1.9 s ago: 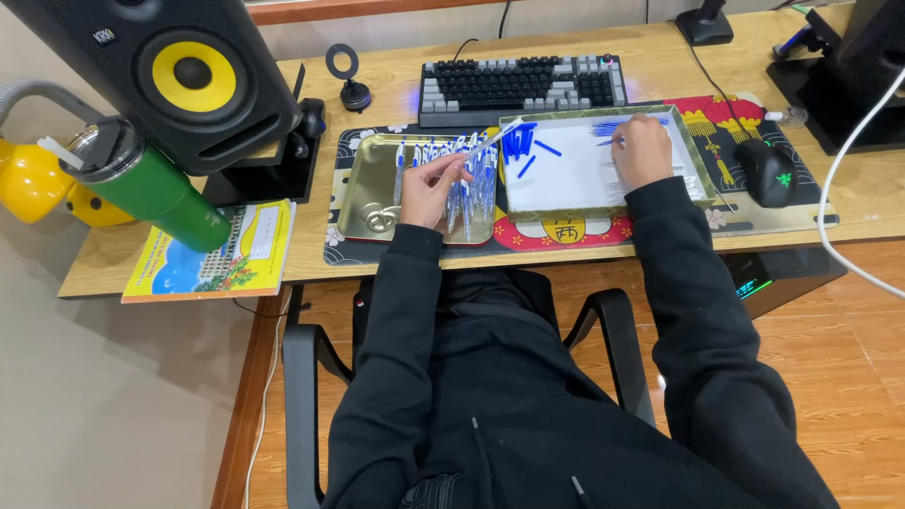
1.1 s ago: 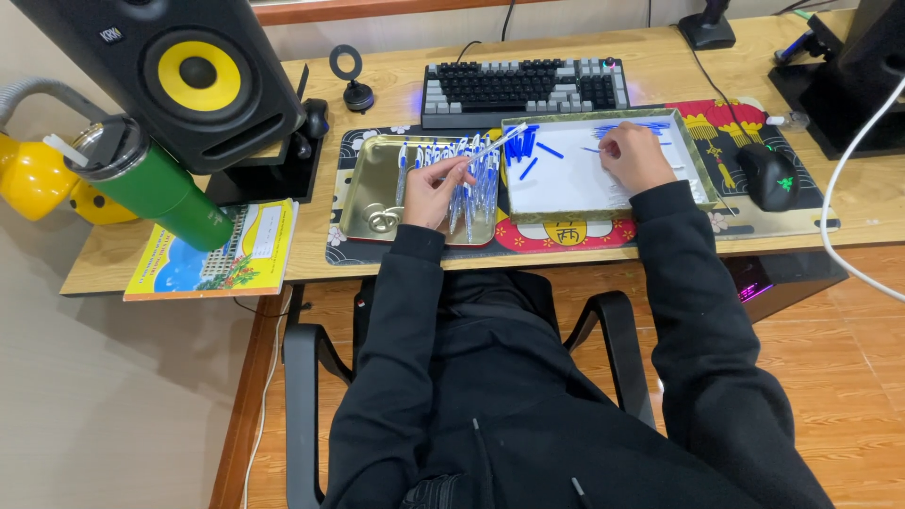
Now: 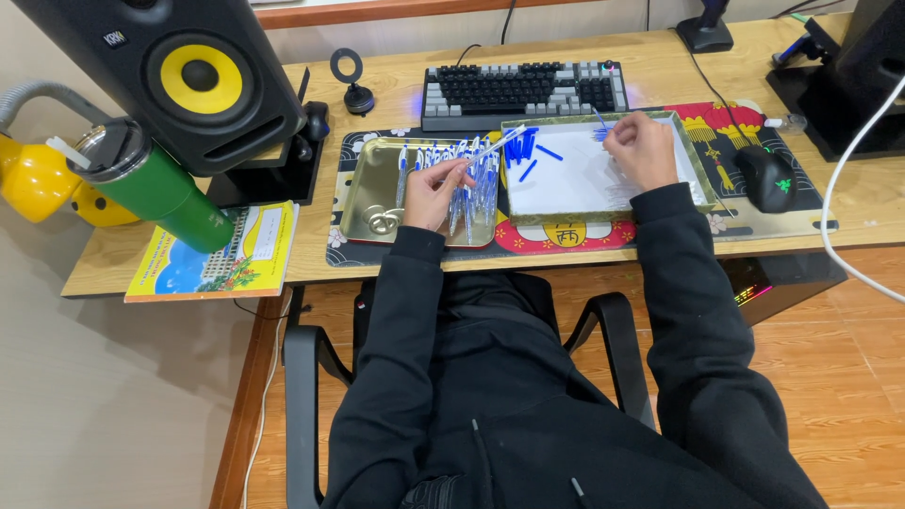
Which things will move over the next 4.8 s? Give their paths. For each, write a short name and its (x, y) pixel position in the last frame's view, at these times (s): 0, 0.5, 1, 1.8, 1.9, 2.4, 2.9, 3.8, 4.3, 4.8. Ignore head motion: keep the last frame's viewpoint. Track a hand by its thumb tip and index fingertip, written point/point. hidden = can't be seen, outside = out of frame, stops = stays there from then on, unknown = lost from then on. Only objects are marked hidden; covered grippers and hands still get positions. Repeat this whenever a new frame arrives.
thin blue ink refill: (605, 127) (620, 117) (585, 128) (579, 130) (577, 131) (576, 135) (563, 147) (579, 131) (575, 137) hidden
right hand: (609, 135)/(614, 135) (616, 116)/(606, 111) (584, 126)/(572, 122) (593, 122)/(578, 124) (590, 124)/(576, 125) (580, 129)/(568, 131) (557, 148)/(545, 147) (603, 117)/(588, 122) (576, 129)/(568, 138) (547, 160)/(538, 149)

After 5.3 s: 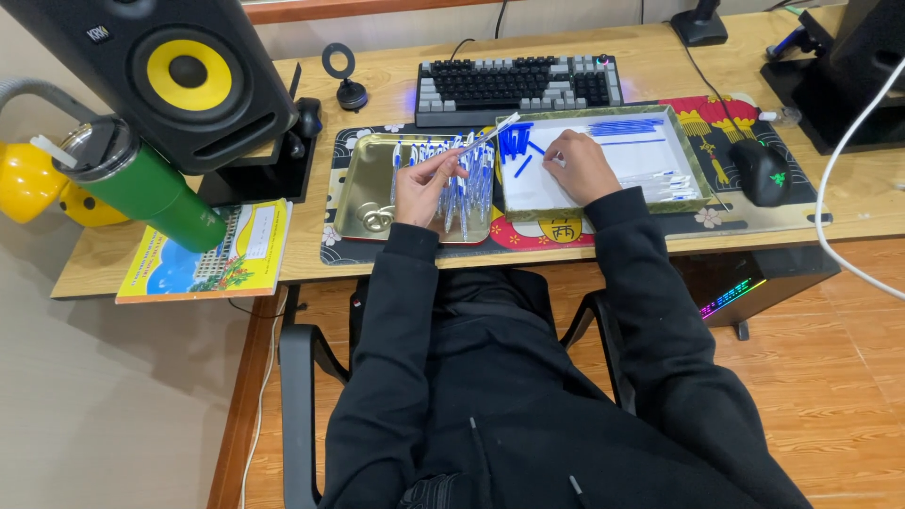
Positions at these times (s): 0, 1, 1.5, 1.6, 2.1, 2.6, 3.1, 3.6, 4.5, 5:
clear pen barrel with white clip: (478, 143) (478, 143) (484, 151) (485, 153) (486, 156) (487, 158) (498, 169) (497, 176) (456, 132) (456, 168)
blue pen plunger: (539, 148) (546, 118) (542, 122) (543, 127) (543, 131) (539, 138) (543, 154) hidden hidden hidden
left hand: (454, 156)/(461, 146) (453, 157)/(459, 147) (460, 163)/(466, 155) (460, 163)/(467, 156) (462, 166)/(469, 157) (462, 167)/(470, 159) (470, 173)/(481, 172) (472, 176)/(481, 170) (436, 156)/(444, 147) (460, 169)/(464, 165)
right hand: (547, 163)/(546, 159) (563, 119)/(560, 107) (563, 121)/(555, 111) (561, 124)/(553, 117) (561, 126)/(552, 121) (554, 133)/(548, 130) (549, 148)/(531, 147) (539, 171)/(529, 163) (521, 150)/(512, 134) (524, 152)/(510, 143)

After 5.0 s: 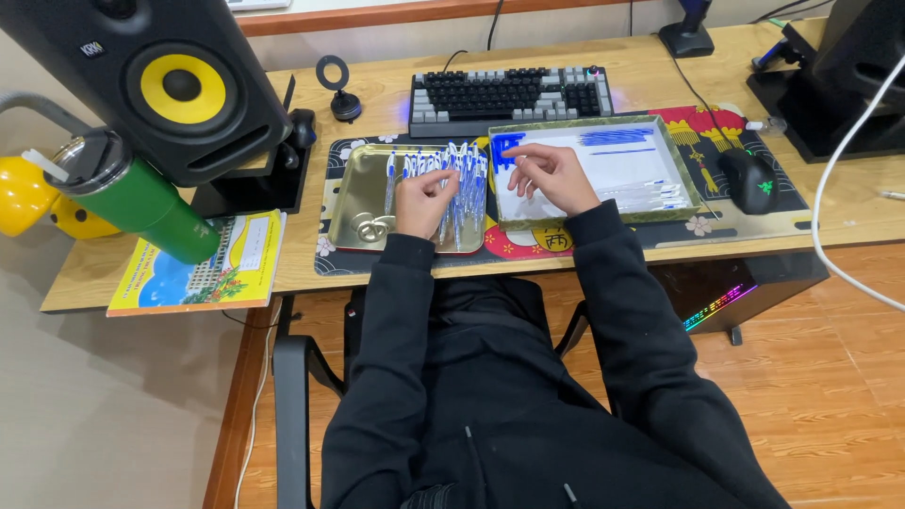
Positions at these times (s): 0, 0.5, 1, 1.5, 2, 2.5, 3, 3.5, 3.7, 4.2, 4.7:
clear pen barrel with white clip: hidden hidden hidden hidden hidden (631, 154) (505, 187) (473, 171) stops
left hand: (455, 178)/(458, 174) (425, 172)/(432, 172) (427, 176)/(437, 176) (425, 176)/(435, 172) (426, 176)/(437, 173) (428, 177)/(439, 173) (475, 189)/(480, 174) (457, 179)/(463, 169) stops
right hand: (517, 161)/(504, 153) (563, 162)/(573, 172) (583, 182)/(596, 200) (601, 161)/(612, 172) (648, 183)/(641, 172) (637, 164)/(630, 161) (517, 188)/(511, 178) (514, 183)/(509, 169) (508, 196)/(506, 182) (510, 190)/(504, 187) (502, 208)/(500, 202)

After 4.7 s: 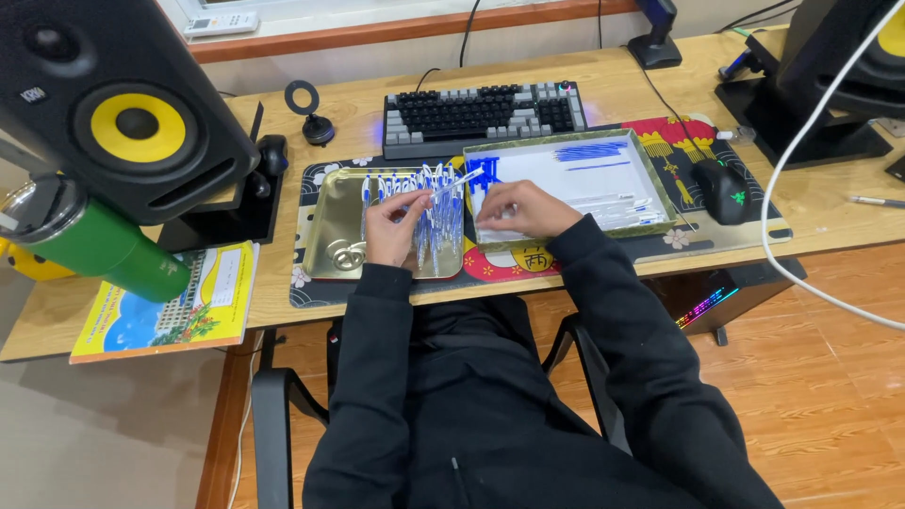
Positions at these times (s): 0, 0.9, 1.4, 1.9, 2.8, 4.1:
left hand: (427, 198)/(432, 189) (427, 198)/(432, 189) (426, 198)/(431, 188) (430, 200)/(433, 190) (439, 207)/(443, 197) (452, 211)/(456, 204)
right hand: (480, 228)/(477, 222) (542, 181)/(539, 174) (497, 224)/(496, 215) (506, 180)/(501, 176) (499, 195)/(492, 187) (580, 153)/(583, 149)

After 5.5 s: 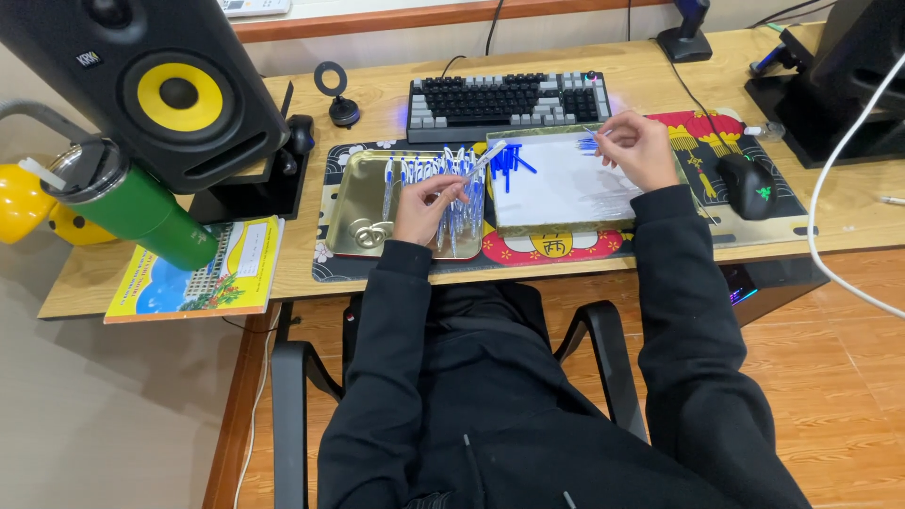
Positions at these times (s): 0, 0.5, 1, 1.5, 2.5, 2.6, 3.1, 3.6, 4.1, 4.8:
thin blue ink refill: (600, 139) (586, 145) (563, 150) (562, 149) hidden hidden hidden hidden hidden hidden
right hand: (597, 140)/(600, 131) (579, 144)/(577, 139) (550, 151)/(543, 149) (549, 151)/(540, 152) (518, 210)/(516, 201) (515, 219)/(512, 210) (523, 176)/(522, 156) (543, 169)/(537, 164) (544, 179)/(548, 173) (541, 150)/(532, 142)

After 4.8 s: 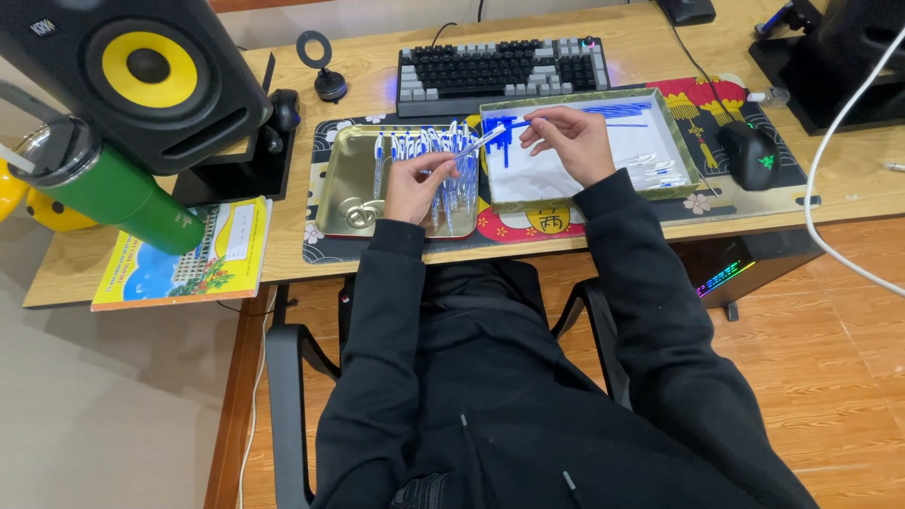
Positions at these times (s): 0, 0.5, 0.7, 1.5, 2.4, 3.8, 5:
clear pen barrel with white clip: (470, 148) (471, 153) (473, 152) (471, 155) (471, 152) (478, 158) (485, 174)
left hand: (452, 164)/(458, 154) (454, 165)/(460, 155) (455, 165)/(460, 155) (451, 161)/(457, 151) (453, 161)/(456, 149) (454, 154)/(463, 180) (466, 172)/(474, 179)
right hand: (535, 121)/(526, 114) (540, 118)/(532, 116) (536, 120)/(528, 120) (532, 125)/(526, 122) (537, 123)/(531, 121) (534, 123)/(526, 148) (523, 163)/(514, 162)

